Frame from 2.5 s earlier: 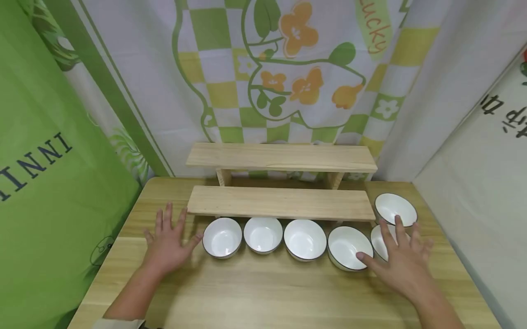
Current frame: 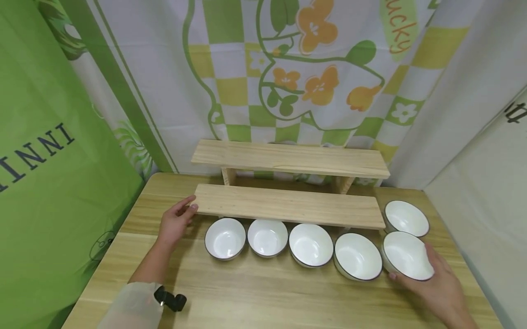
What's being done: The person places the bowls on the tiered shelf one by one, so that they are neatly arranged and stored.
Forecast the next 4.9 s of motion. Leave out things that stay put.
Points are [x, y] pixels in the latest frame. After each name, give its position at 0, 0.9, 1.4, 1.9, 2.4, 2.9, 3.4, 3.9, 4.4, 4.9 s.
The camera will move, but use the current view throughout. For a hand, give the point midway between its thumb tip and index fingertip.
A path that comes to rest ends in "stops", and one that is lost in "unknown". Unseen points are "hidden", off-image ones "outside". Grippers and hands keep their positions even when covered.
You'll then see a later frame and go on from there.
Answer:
white bowl with dark rim: [408, 257] [408, 248] [406, 242] [400, 237] [388, 232] [375, 226] [368, 220] [359, 215] [347, 210] [337, 205]
right hand: [414, 254] [413, 247] [411, 241] [405, 235] [392, 230] [381, 224] [373, 219] [364, 212] [353, 208] [342, 203]

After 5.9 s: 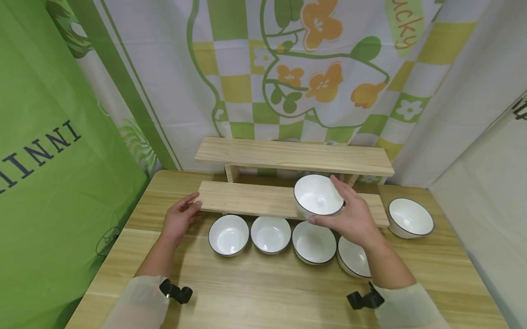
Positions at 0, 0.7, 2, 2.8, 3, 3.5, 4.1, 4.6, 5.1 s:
white bowl with dark rim: [318, 197] [303, 194] [273, 187] [260, 175] [258, 172] [249, 162] [242, 147] [243, 142] [241, 142]
right hand: [324, 195] [308, 192] [279, 185] [266, 173] [265, 170] [257, 159] [250, 145] [250, 140] [248, 140]

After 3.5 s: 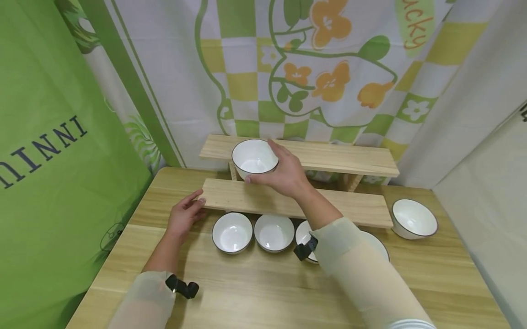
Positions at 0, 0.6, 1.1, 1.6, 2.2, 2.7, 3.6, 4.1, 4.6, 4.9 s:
white bowl with dark rim: [254, 160] [247, 146] [248, 141] stops
right hand: [262, 157] [255, 144] [255, 139] [253, 138] [257, 140] [277, 145] [297, 154] [303, 161] [310, 167] [317, 171]

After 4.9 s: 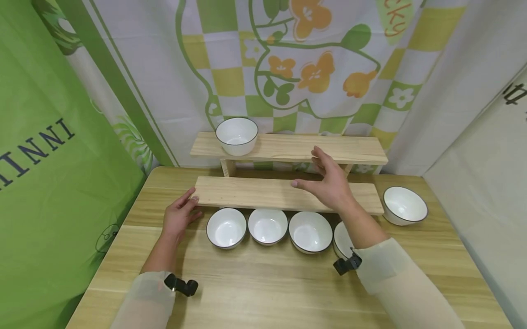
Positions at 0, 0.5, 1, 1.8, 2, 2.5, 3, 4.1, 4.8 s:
white bowl with dark rim: [346, 240] [346, 240] [346, 240] [346, 240] [346, 240] [346, 240] [346, 240] [363, 245] [360, 245]
right hand: [306, 164] [317, 174] [323, 183] [333, 198] [337, 202] [345, 213] [356, 222] [361, 243] [363, 242]

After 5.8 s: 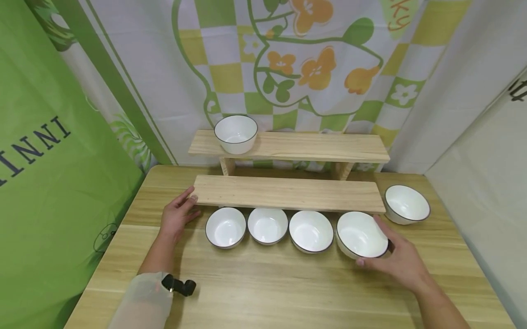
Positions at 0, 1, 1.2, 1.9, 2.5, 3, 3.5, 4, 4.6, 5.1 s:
white bowl with dark rim: [361, 236] [357, 223] [355, 221] [345, 213] [334, 209] [327, 202] [319, 196] [312, 186] [308, 174] [304, 164]
right hand: [369, 234] [364, 222] [363, 220] [352, 210] [343, 207] [335, 200] [327, 193] [321, 184] [316, 171] [312, 162]

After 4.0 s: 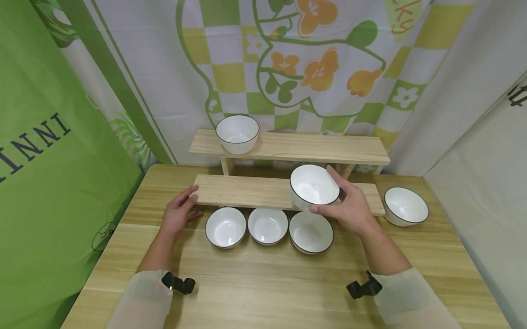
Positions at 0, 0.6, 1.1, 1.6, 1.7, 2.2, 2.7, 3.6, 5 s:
white bowl with dark rim: [314, 187] [309, 175] [305, 165] [300, 156] [300, 155] [295, 147] [290, 143] [285, 136] [285, 136]
right hand: [322, 185] [317, 172] [313, 163] [309, 153] [309, 152] [303, 145] [298, 140] [293, 133] [312, 143]

